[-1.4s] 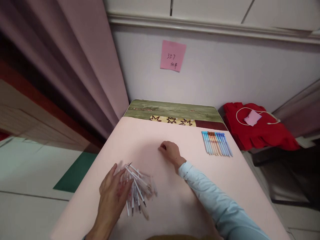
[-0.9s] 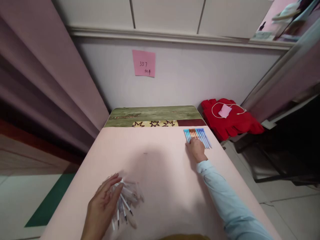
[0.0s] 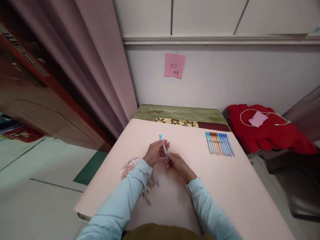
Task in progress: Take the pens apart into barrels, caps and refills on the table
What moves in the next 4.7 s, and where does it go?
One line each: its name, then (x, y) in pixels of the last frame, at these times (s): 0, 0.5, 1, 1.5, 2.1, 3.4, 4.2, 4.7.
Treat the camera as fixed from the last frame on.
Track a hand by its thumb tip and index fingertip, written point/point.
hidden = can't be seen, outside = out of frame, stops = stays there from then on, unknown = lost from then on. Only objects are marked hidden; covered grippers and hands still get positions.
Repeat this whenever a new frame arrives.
light blue pen: (165, 149) (168, 145) (167, 141) (169, 143) (166, 142) (162, 143) (160, 141) hidden
light blue pen barrel: hidden hidden hidden hidden hidden (174, 151) (167, 153) (167, 153)
left hand: (165, 140)/(167, 142) (168, 144)/(170, 145) (170, 142)/(170, 144) (170, 142)/(170, 144) (169, 142)/(169, 144) (159, 146)/(157, 147) (158, 142)/(156, 143) unknown
right hand: (167, 152)/(165, 157) (171, 151)/(167, 156) (171, 149)/(170, 155) (173, 146)/(169, 154) (172, 148)/(171, 154) (176, 151)/(175, 151) (171, 147)/(172, 142) (173, 141)/(169, 137)

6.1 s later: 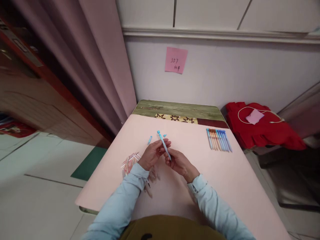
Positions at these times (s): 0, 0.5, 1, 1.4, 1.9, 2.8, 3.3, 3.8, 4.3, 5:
light blue pen: (164, 145) (161, 142) (162, 143) (162, 143) (162, 146) (163, 144) (163, 146) (154, 138) stops
left hand: (163, 141)/(167, 141) (163, 141)/(163, 141) (163, 141)/(168, 141) (163, 141)/(168, 145) (167, 142)/(166, 149) (166, 141)/(166, 147) (165, 140)/(165, 146) (159, 141)/(156, 148) (162, 143)/(161, 148) (159, 144)/(158, 148)
right hand: (167, 148)/(164, 150) (162, 151)/(165, 154) (166, 147)/(163, 152) (166, 147)/(164, 153) (163, 152)/(166, 157) (163, 151)/(164, 154) (165, 149)/(162, 154) (170, 151)/(171, 157) (167, 152)/(166, 157) (171, 152)/(173, 153)

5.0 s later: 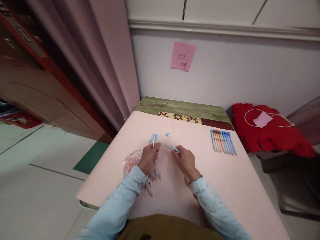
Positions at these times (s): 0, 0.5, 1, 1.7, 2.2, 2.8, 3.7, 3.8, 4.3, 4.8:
light blue pen barrel: (174, 149) (176, 151) (161, 149) (161, 149) (161, 149) (161, 149) (160, 145) stops
white pen refill: (154, 143) (151, 146) (157, 153) (157, 153) (157, 153) (157, 153) hidden hidden hidden hidden
bunch of blue and orange pens: (223, 142) (223, 142) (223, 142) (223, 142) (223, 142) (223, 142) (223, 142) (223, 142) (220, 138) (222, 135)
pile of pen refills: (138, 167) (138, 167) (138, 167) (138, 167) (136, 177) (136, 180) (132, 165) (133, 164) (145, 173) (145, 173)
left hand: (162, 142)/(160, 147) (152, 135)/(152, 139) (154, 139)/(156, 138) (153, 144)/(155, 146) (141, 157)/(144, 150) (140, 163)/(143, 157) (161, 170)/(164, 163) (161, 169)/(164, 164) (151, 138)/(148, 134) (175, 138)/(169, 130)
right hand: (173, 151)/(175, 152) (176, 153)/(176, 156) (172, 137)/(170, 137) (170, 144)/(168, 141) (153, 173)/(157, 162) (149, 174)/(152, 165) (160, 149)/(162, 145) (161, 148)/(164, 144) (221, 138)/(228, 139) (211, 138)/(230, 134)

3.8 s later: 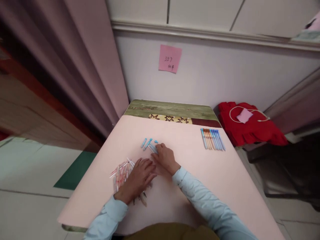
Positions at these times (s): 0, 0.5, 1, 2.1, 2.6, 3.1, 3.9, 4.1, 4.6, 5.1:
bunch of blue and orange pens: (213, 139) (211, 137) (213, 134) (201, 135) (183, 145) (168, 158) (172, 158) (170, 157) (168, 158) (179, 147)
pile of pen refills: (125, 174) (139, 184) stops
left hand: (156, 175)/(158, 168) (144, 143)/(140, 140) (168, 141)/(162, 133) (186, 156)/(184, 158) (177, 148)/(174, 150) unknown
right hand: (155, 152)/(157, 148) (212, 136)/(218, 137) (202, 137)/(219, 132) (202, 142)/(205, 138) (184, 153)/(186, 150) (167, 166)/(168, 167) (168, 155)/(164, 153) (167, 155)/(163, 152) (164, 160)/(162, 156) (176, 154)/(177, 150)

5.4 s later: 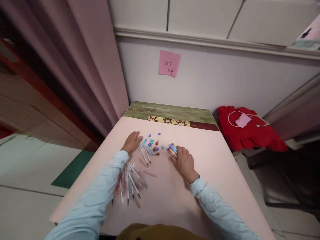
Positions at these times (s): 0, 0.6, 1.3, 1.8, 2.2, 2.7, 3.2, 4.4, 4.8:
bunch of blue and orange pens: (173, 151) (178, 157) stops
peach pen with brown end: hidden (171, 164) (171, 164) (171, 164) (169, 163) (167, 171) (167, 161) (158, 161) (157, 165)
left hand: (142, 137)/(141, 134) (147, 158)/(145, 142) (150, 157)/(147, 141) (145, 162)/(148, 144) (145, 162)/(146, 162) (155, 159)/(156, 157) (163, 157)/(166, 157) (156, 154)/(159, 155) (156, 160)/(161, 157)
right hand: (172, 157)/(176, 149) (195, 126)/(194, 125) (161, 141)/(160, 138) (158, 153)/(158, 145) (175, 166)/(177, 168) (175, 172)/(177, 174) (170, 163)/(171, 167) (160, 165)/(157, 176) (161, 167)/(161, 177)

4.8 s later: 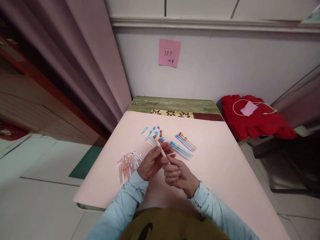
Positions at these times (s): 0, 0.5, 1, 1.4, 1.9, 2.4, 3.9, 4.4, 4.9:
peach pen with brown end: (162, 151) (159, 150) (154, 147) (152, 145) (149, 144) (141, 145) stops
peach pen with brown end: (173, 168) (173, 168) (173, 168) (173, 168) (173, 168) (173, 168) (160, 153) (161, 149) (160, 149)
left hand: (161, 148)/(166, 146) (159, 147)/(162, 147) (154, 144)/(156, 144) (151, 142)/(154, 142) (148, 141)/(150, 141) (142, 148)/(141, 152) (160, 148)/(163, 149) (161, 144)/(164, 146) (160, 143)/(161, 144)
right hand: (165, 154)/(166, 163) (161, 157)/(164, 163) (157, 153)/(162, 153) (158, 151)/(158, 152) (160, 150)/(159, 152) (164, 147)/(162, 145) (161, 151)/(158, 157) (162, 153)/(162, 157) (162, 153)/(164, 155)

